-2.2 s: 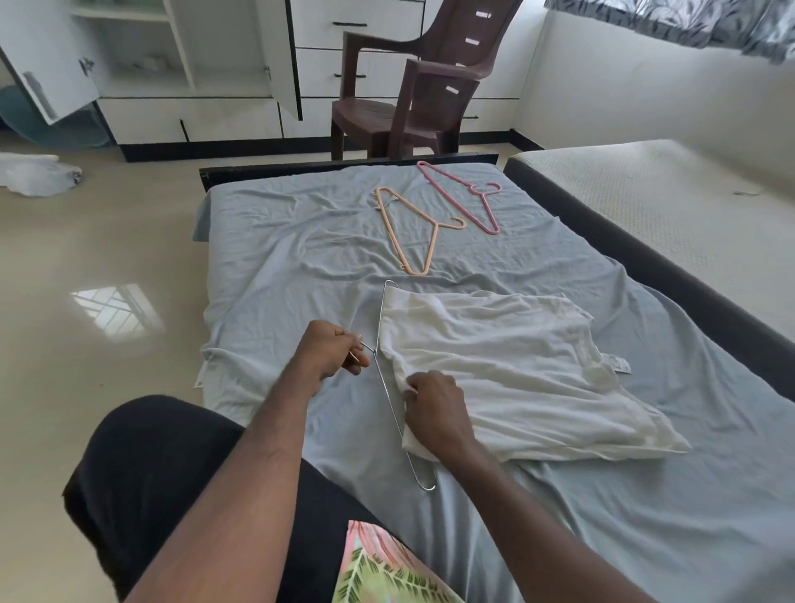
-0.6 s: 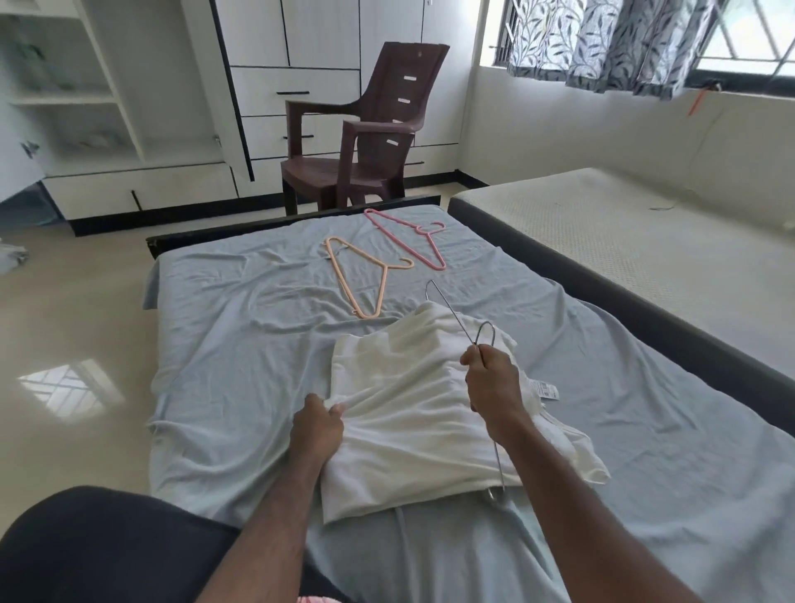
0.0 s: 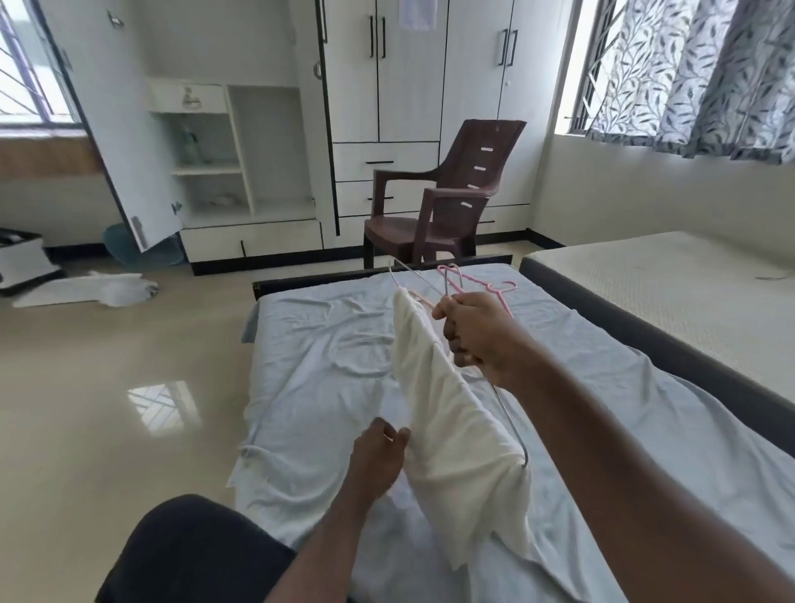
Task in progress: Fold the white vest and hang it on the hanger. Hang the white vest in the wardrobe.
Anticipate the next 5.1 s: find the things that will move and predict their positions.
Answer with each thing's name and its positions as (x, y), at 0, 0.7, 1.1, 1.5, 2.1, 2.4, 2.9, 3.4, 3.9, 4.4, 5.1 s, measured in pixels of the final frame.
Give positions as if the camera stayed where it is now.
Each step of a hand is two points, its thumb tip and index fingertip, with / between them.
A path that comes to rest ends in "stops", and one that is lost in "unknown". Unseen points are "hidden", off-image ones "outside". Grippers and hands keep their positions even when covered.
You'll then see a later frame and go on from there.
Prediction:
white vest: (460, 435) (163, 352) (38, 288) outside outside outside outside outside outside outside outside
metal wire hanger: (466, 354) (138, 275) (18, 205) outside outside outside outside outside outside outside outside
left hand: (406, 429)/(395, 443) (112, 327)/(105, 342) outside outside outside outside outside outside outside outside outside
right hand: (448, 304)/(435, 320) (150, 249)/(132, 257) (40, 202)/(29, 207) outside outside outside outside outside outside outside outside

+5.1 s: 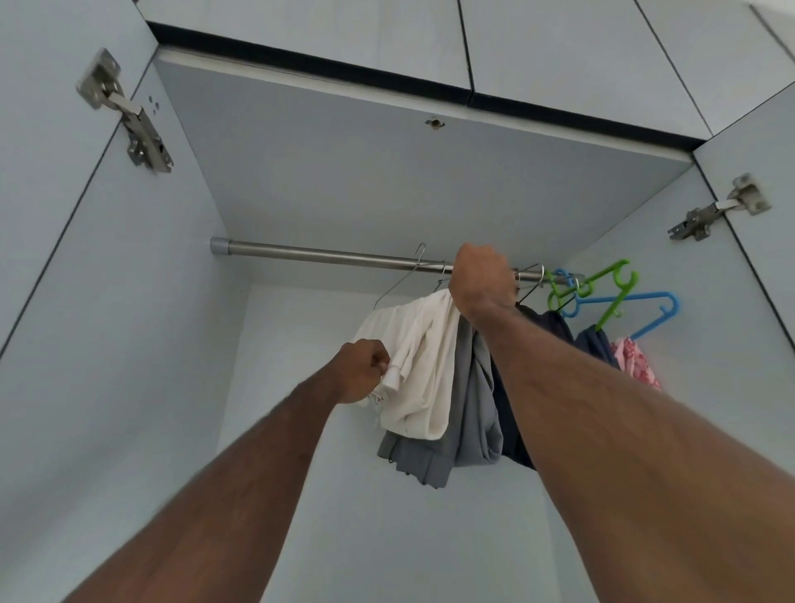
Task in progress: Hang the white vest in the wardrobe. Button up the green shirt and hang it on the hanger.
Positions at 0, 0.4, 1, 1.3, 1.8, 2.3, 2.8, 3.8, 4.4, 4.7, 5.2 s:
white vest: (416, 364) (412, 365) (436, 371) (436, 371) hidden hidden hidden hidden hidden hidden hidden
metal wire hanger: (416, 276) (414, 281) (434, 279) (434, 279) hidden hidden hidden hidden hidden hidden hidden
left hand: (375, 363)/(384, 365) (375, 363)/(386, 363) (386, 383)/(395, 388) (417, 458)/(424, 468) unknown
right hand: (479, 270)/(469, 270) (469, 277)/(463, 272) (470, 323)/(469, 333) (530, 438)/(533, 443) unknown

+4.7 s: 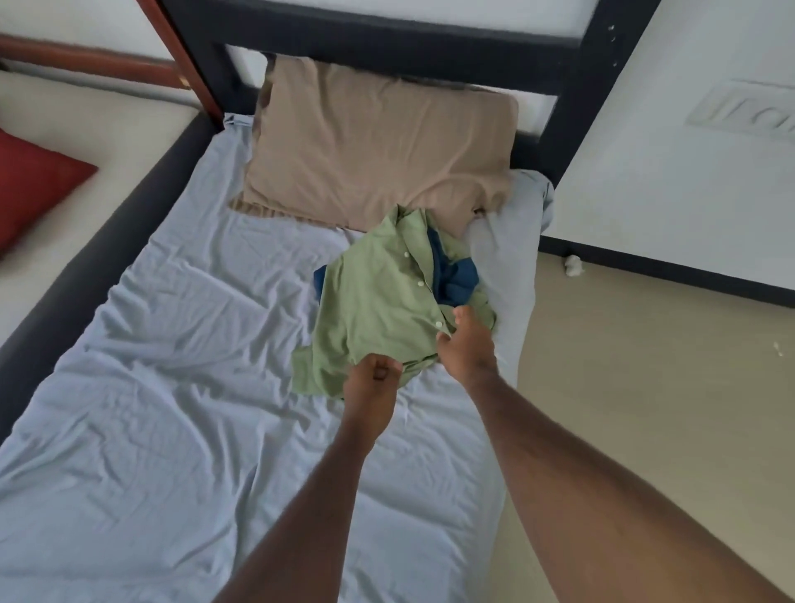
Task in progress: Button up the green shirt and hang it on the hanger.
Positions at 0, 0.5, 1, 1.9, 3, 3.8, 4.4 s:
green button-up shirt: (379, 305) (380, 301) (392, 350) (365, 503) (365, 462) (343, 496) outside
blue button-up shirt: (452, 276) (452, 276) (452, 276) (452, 276) (406, 316) outside outside
left hand: (396, 368)/(396, 371) (403, 390)/(387, 384) (358, 540)/(354, 565) (317, 567)/(334, 548) (336, 548)/(322, 538) outside/(320, 593) outside
right hand: (444, 334)/(452, 316) (388, 428)/(379, 424) (386, 487)/(397, 473) (416, 591)/(446, 557) (356, 418)/(347, 379) outside outside

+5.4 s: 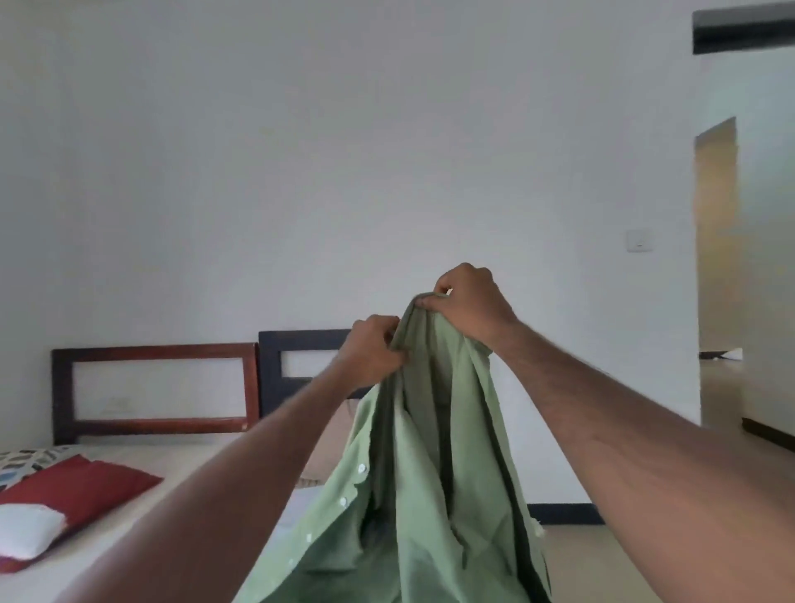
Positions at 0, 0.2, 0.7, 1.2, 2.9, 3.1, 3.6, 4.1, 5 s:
peach plastic hanger: hidden hidden hidden hidden hidden hidden hidden outside (433, 593)
green button-up shirt: (422, 472) (424, 443) (355, 345) (346, 368) outside outside outside outside outside
left hand: (402, 357)/(403, 350) (351, 340)/(363, 348) (272, 165)/(295, 171) (270, 184)/(289, 183) outside unknown
right hand: (419, 298)/(441, 309) (461, 254)/(486, 283) (436, 169)/(432, 158) (424, 176)/(425, 170) outside unknown

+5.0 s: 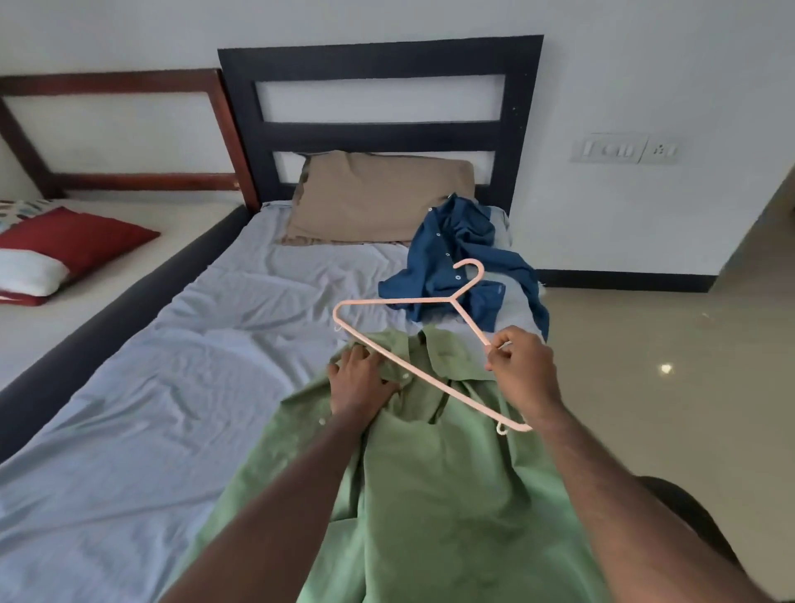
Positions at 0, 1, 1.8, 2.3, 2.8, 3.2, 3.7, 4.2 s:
peach plastic hanger: (435, 342) (398, 351) (395, 368) (398, 355) (387, 356) stops
green button-up shirt: (429, 479) (401, 452) (409, 451) (415, 457) (413, 467) (410, 490) (414, 515) (440, 504)
left hand: (400, 388)/(383, 361) (347, 317)/(345, 321) (356, 388)/(349, 388) (395, 389)/(392, 377) (395, 389)/(392, 403) (409, 411)/(407, 407) (399, 431)/(395, 425) (416, 427)/(414, 419)
right hand: (492, 351)/(491, 354) (438, 351)/(435, 355) (461, 349)/(459, 354) (435, 369)/(450, 377) (403, 393)/(410, 409) (425, 413)/(423, 398) (408, 418)/(419, 421) (443, 409)/(440, 409)

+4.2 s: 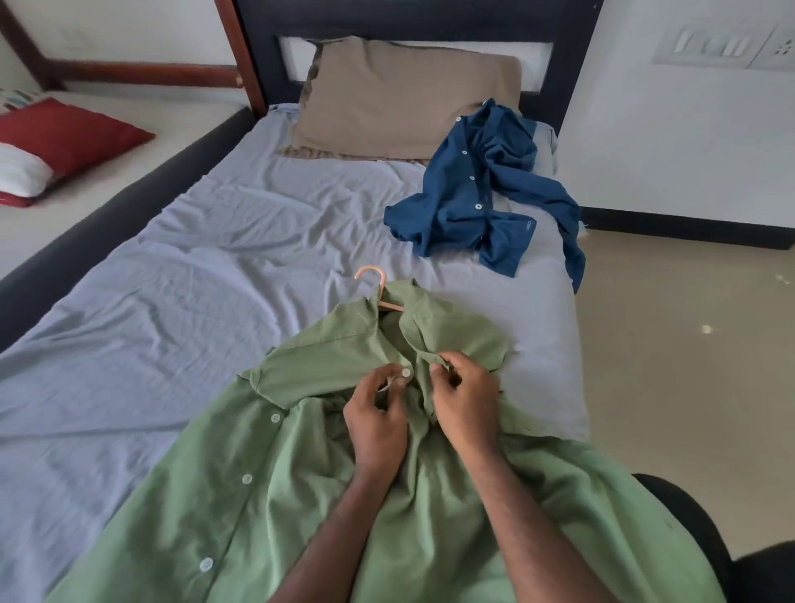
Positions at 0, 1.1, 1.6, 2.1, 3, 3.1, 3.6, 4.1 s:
left hand: (400, 379)/(399, 371) (399, 366)/(402, 362) (404, 368)/(406, 365) (408, 369)/(408, 368) (412, 374)/(413, 371) stops
right hand: (435, 363)/(432, 362) (414, 367)/(421, 374) (425, 368)/(420, 362) (429, 374)/(425, 380) (423, 370)/(419, 372) (422, 371)/(419, 371) (426, 372)/(415, 369) (416, 377)/(415, 375)

